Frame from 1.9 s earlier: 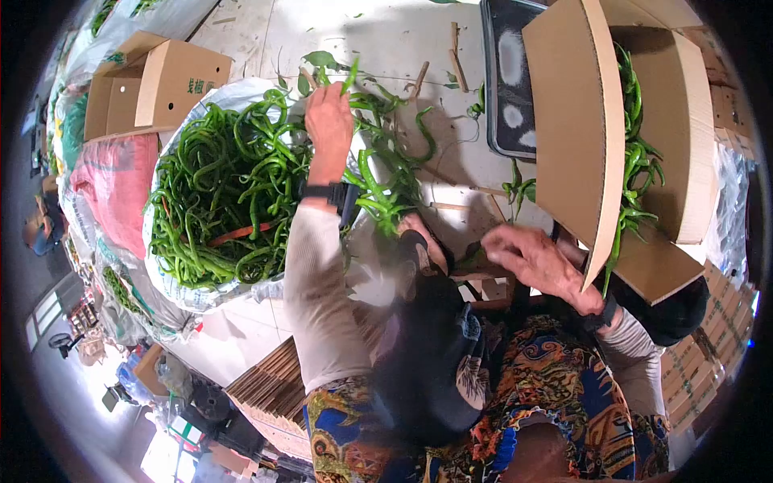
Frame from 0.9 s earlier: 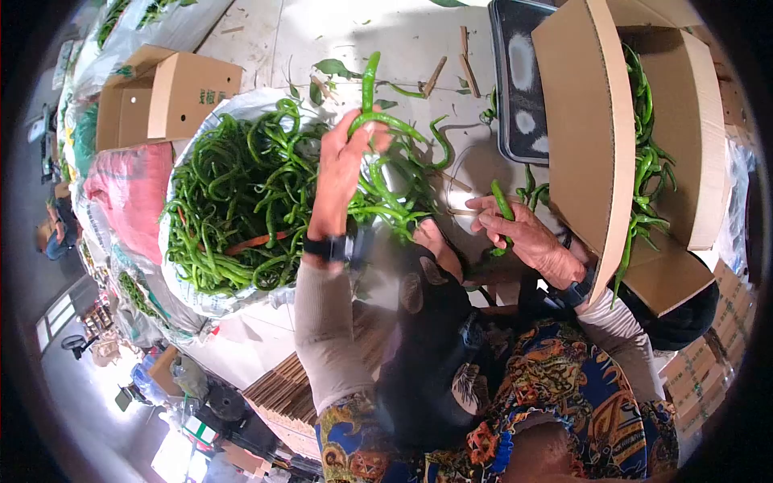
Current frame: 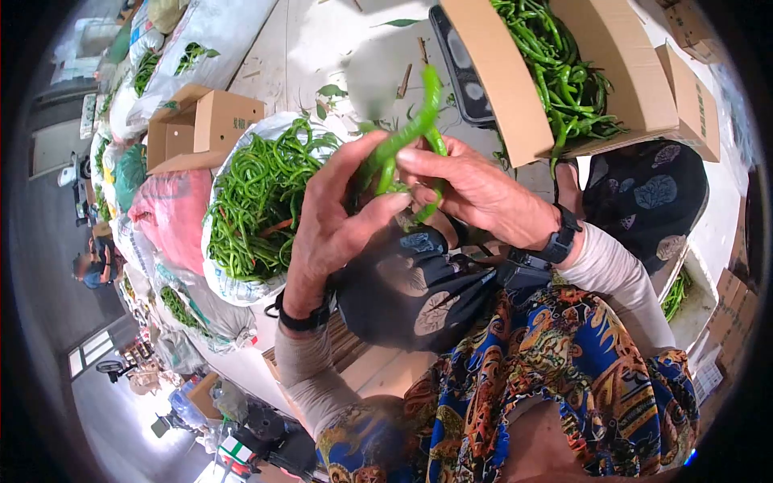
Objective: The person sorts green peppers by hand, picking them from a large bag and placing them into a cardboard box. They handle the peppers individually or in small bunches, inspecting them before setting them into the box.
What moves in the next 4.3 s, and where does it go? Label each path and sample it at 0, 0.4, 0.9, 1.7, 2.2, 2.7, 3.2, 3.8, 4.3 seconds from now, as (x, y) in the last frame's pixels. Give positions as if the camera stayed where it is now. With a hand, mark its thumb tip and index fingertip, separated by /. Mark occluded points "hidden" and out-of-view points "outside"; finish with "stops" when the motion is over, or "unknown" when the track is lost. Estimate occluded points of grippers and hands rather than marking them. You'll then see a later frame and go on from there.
short green pepper: (437, 155) (433, 128) (576, 35) hidden hidden hidden hidden hidden hidden
slender green pepper: (386, 176) (387, 137) (535, 20) hidden hidden hidden hidden hidden hidden
bent green pepper: (411, 128) (479, 203) (339, 175) (627, 170) (699, 243) hidden hidden hidden hidden
small bunch of green peppers: hidden hidden hidden hidden hidden hidden (364, 165) (362, 153) (383, 140)
left hand: (393, 191)/(386, 145) (404, 211)/(430, 186) (345, 233)/(361, 197) (593, 225)/(582, 197) (423, 164)/(424, 135) (346, 204)/(349, 197) (384, 183)/(363, 176) (370, 172)/(365, 170) (380, 148)/(375, 138)
right hand: (408, 150)/(395, 157) (434, 146)/(383, 144) (555, 78)/(499, 44) (644, 208)/(619, 189) (697, 239)/(699, 246) (564, 237)/(557, 225) (464, 204)/(464, 197) (431, 162)/(431, 155) (422, 151)/(418, 144)

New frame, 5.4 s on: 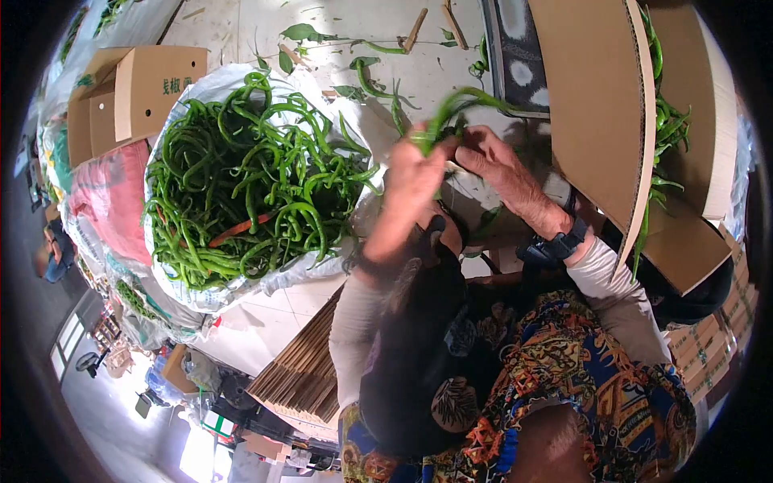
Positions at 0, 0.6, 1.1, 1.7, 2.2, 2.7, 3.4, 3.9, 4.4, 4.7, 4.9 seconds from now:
small bunch of green peppers: (444, 121) (484, 165) (510, 178) (596, 341) (648, 379) (674, 385) (710, 392) (715, 349) (701, 347) (690, 324) (706, 333)
thin curved green pepper: hidden hidden (388, 174) (694, 386) hidden hidden hidden hidden hidden hidden hidden
straight green pepper: hidden (481, 191) (503, 218) (579, 368) (675, 353) hidden hidden hidden hidden hidden hidden
left hand: (451, 143)/(439, 123) (403, 121)/(386, 112) (345, 139)/(362, 120) unknown
right hand: (462, 150)/(467, 142) (480, 145)/(472, 148) (503, 201)/(488, 180) (575, 392)/(563, 335) (624, 408)/(614, 374) (625, 384)/(650, 343) (660, 395)/(685, 394) (630, 399)/(647, 398) (678, 308)/(678, 295) (690, 293)/(691, 268) (708, 332)/(717, 290)

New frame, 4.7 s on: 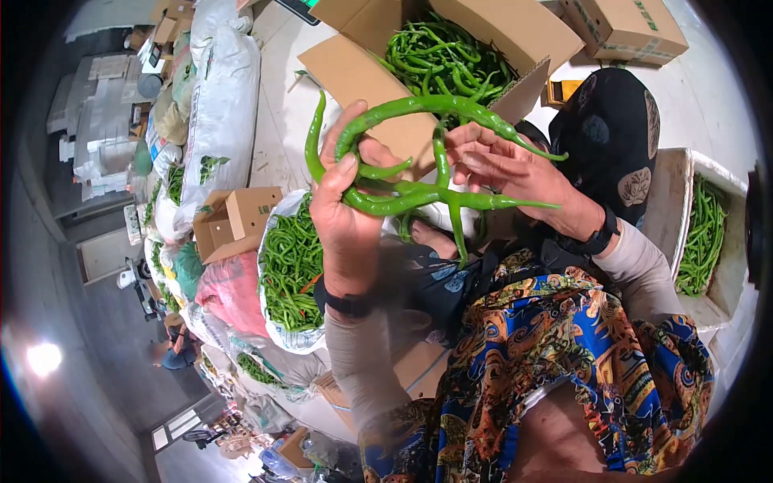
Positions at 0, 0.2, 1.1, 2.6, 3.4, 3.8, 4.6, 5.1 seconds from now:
small bunch of green peppers: (396, 169) (410, 156) hidden hidden hidden hidden hidden hidden
crescent-shaped green pepper: hidden hidden hidden (386, 233) (408, 231) (409, 237) (425, 204) (425, 204)
left hand: (346, 159)/(357, 104) (363, 159)/(369, 102) (275, 124)/(277, 115) (343, 266)/(325, 258) (423, 245)/(399, 234) (412, 250)/(405, 241) (357, 259)/(335, 246) (359, 266)/(335, 252)
right hand: (474, 148)/(452, 136) (477, 148)/(443, 121) (450, 216)/(440, 214) (450, 213)/(452, 211) (452, 213)/(455, 209) (448, 213)/(451, 209) stops

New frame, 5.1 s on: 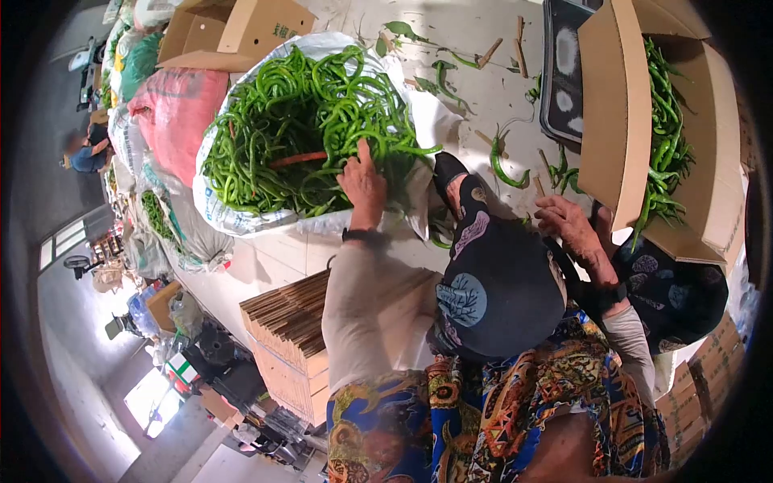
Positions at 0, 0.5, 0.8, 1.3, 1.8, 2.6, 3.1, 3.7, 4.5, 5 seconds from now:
large bunch of green peppers: (368, 133) (383, 133) (361, 129) (390, 125) (352, 129) (334, 160) (460, 149) (501, 129) (624, 227) (633, 224)
few long green peppers: hidden hidden hidden hidden hidden hidden (609, 238) (621, 224) (659, 213) (660, 205)
left hand: (372, 175)/(357, 141) (373, 153)/(353, 124) (347, 149)/(323, 119) (367, 125)/(352, 105) (321, 124)/(309, 101) (114, 233)/(111, 59) (274, 280)/(241, 39) (459, 98)/outside (626, 214)/(655, 111) (629, 218)/(660, 101)
right hand: (544, 213)/(538, 206) (539, 216)/(538, 210) (532, 221)/(530, 213) (536, 217)/(535, 209) (533, 220)/(532, 210) (532, 232)/(524, 207) (609, 252)/(551, 213) (615, 268)/(566, 244) (650, 236)/(675, 206) (663, 234)/(684, 214)

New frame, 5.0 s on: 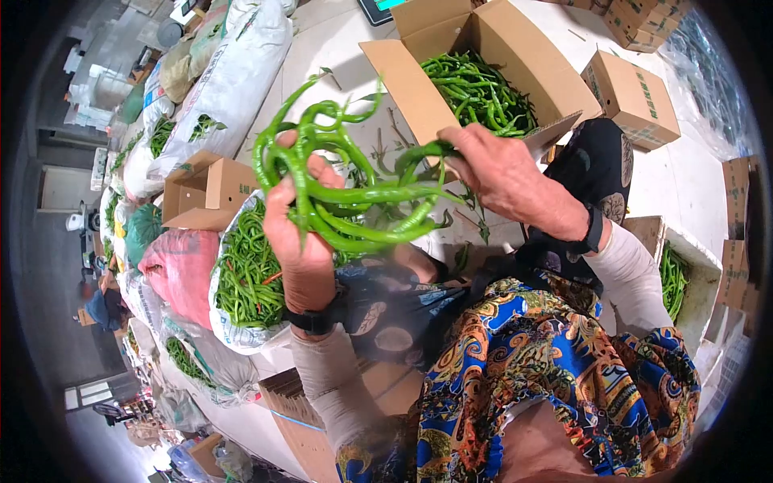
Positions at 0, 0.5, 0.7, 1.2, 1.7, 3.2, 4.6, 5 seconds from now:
large bunch of green peppers: (332, 181) (363, 174) (355, 172) (352, 168) (362, 170) (357, 218) (383, 206) (388, 204)
few long green peppers: (423, 155) (442, 88) (481, 42) (501, 28) hidden hidden hidden hidden
curly green pepper: hidden hidden hidden hidden hidden (474, 93) (499, 150) (499, 160)
left hand: (287, 182)/(294, 135) (322, 155)/(330, 127) (314, 161)/(319, 131) (311, 163)/(311, 134) (315, 163)/(316, 125) (285, 188)/(330, 144) (359, 167)/(374, 142) (364, 172)/(381, 143)
right hand: (456, 167)/(453, 140) (459, 112)/(462, 90) (501, 64)/(491, 66) (526, 36)/(506, 29) (681, 102)/(680, 92) (460, 96)/(441, 85) (454, 130)/(432, 130) (451, 126)/(428, 118)

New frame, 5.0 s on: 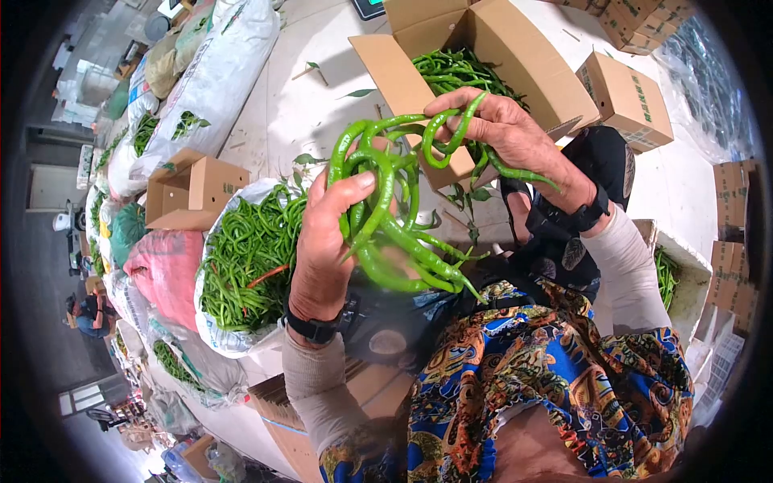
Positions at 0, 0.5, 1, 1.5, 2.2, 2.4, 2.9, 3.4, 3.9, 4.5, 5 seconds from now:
crescent-shaped green pepper: hidden hidden hidden hidden (409, 216) (409, 216) (405, 217) (334, 188) (330, 177) (479, 122) hidden
large bunch of green peppers: (386, 208) (389, 201) (363, 200) (334, 214) (289, 239) (284, 246) (270, 251) (263, 265) (246, 249) (282, 221) (293, 218)
curly green pepper: (501, 163) (501, 160) (572, 120) hidden hidden hidden hidden hidden hidden hidden hidden
left hand: (362, 175)/(379, 143) (368, 167)/(376, 138) (333, 178)/(354, 145) (281, 190)/(305, 149) (225, 230)/(238, 193) (215, 228)/(234, 222) (209, 231)/(220, 273) (190, 266)/(203, 223) (179, 263)/(189, 241) (212, 241)/(226, 212) (228, 222)/(244, 188)
right hand: (453, 127)/(429, 118) (454, 114)/(443, 120) (542, 73)/(515, 55) (513, 158)/(501, 146) (480, 223)/(471, 211) (460, 229)/(456, 221) (431, 235)/(429, 229) (397, 200)/(381, 206) (398, 198)/(371, 208) (510, 121)/(484, 104) (506, 165)/(486, 166)

